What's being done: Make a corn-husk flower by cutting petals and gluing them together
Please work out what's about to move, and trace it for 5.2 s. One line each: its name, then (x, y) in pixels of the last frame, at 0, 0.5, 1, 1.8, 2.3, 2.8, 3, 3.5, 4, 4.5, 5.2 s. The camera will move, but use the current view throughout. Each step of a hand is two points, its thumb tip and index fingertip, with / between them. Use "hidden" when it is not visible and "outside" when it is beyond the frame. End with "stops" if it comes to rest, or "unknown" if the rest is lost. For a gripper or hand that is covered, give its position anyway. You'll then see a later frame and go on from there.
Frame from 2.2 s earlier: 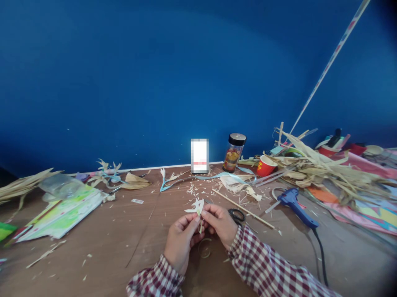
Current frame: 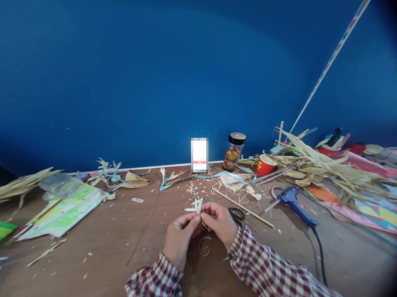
corn-husk flower: (197, 208) (195, 208) (196, 208) (193, 209) (194, 207) (193, 208) (193, 208) (193, 206) (191, 205) stops
left hand: (202, 217)/(201, 214) (197, 214)/(196, 212) (199, 216)/(201, 213) (197, 218)/(198, 223) (198, 216)/(201, 217) (197, 216)/(199, 220) (197, 216)/(198, 221) (197, 214)/(198, 213) (196, 213)/(195, 211) stops
right hand: (200, 214)/(199, 212) (199, 213)/(198, 218) (198, 214)/(199, 222) (197, 217)/(197, 226) (197, 217)/(198, 222) (196, 219)/(197, 225) (195, 219)/(196, 224) (196, 218)/(194, 223) outside/(247, 282) (253, 265)/(244, 249) (292, 217)/(290, 210)

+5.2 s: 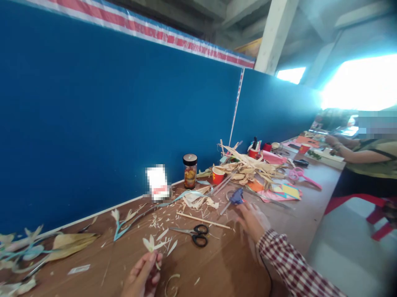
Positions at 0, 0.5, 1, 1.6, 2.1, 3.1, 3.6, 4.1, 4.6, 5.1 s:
corn-husk flower: (152, 247) (153, 247) (155, 247) (154, 247) (154, 247) (144, 249) (148, 248) stops
blue hot glue gun: (238, 198) (242, 194) (246, 189) (256, 183) (304, 175) (191, 228) (187, 243) (185, 245) stops
left hand: (158, 256)/(157, 252) (158, 259)/(157, 253) (160, 259)/(159, 252) (158, 259)/(159, 252) (158, 260)/(158, 252) (148, 258)/(148, 255) (150, 258)/(149, 257) (151, 257)/(150, 257) stops
right hand: (239, 216)/(237, 210) (252, 206)/(249, 199) (253, 202)/(252, 194) (260, 199)/(256, 192) (293, 186)/(298, 183) (187, 243)/(180, 247) (181, 263)/(176, 258) (182, 266)/(178, 259) stops

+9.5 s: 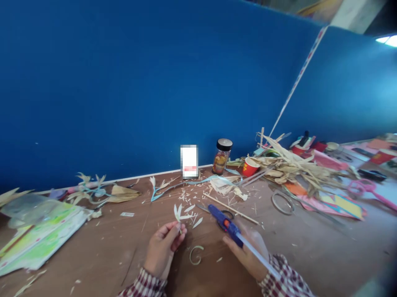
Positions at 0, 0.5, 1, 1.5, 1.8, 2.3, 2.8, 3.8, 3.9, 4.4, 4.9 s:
blue hot glue gun: (226, 224) (294, 211) (293, 215) stops
corn-husk petal: (198, 223) (198, 223) (198, 223) (193, 221) (189, 225) (185, 222) (181, 220) (188, 214) stops
right hand: (229, 237)/(228, 224) (297, 221)/(302, 214) (212, 225)/(210, 226) (203, 219)/(201, 219) (199, 223)/(197, 225) (181, 230)/(186, 220) (183, 217)/(184, 218) (186, 217)/(187, 221) stops

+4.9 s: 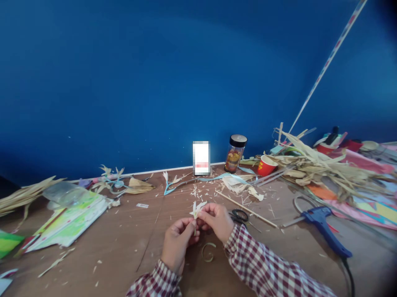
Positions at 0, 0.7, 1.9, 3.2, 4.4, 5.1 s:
right hand: (198, 213)/(200, 215) (195, 217)/(201, 211) (198, 216)/(202, 212) (196, 217)/(198, 219) (195, 225)/(192, 226) (197, 214)/(196, 219)

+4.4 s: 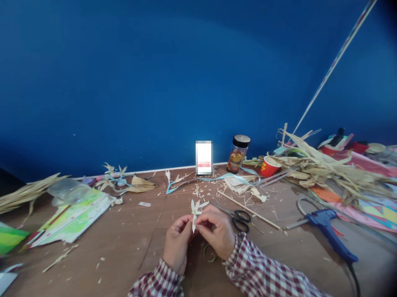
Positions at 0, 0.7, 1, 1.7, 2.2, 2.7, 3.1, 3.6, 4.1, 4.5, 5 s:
left hand: (195, 219)/(196, 219) (199, 221)/(201, 223) (199, 222)/(201, 224) (199, 221)/(201, 223) (198, 220)/(200, 221) (197, 220)/(199, 221) (197, 219)/(199, 221) (199, 221)/(201, 225) (197, 219)/(199, 222) (200, 220)/(199, 224) (198, 220)/(200, 226)
right hand: (197, 225)/(195, 225) (200, 214)/(199, 219) (200, 216)/(199, 218) (200, 216)/(200, 219) (199, 218)/(199, 218) (200, 214)/(197, 220) (197, 216)/(197, 218) (198, 216)/(199, 219) (198, 216)/(197, 219) (199, 215)/(199, 221) (199, 216)/(200, 221)

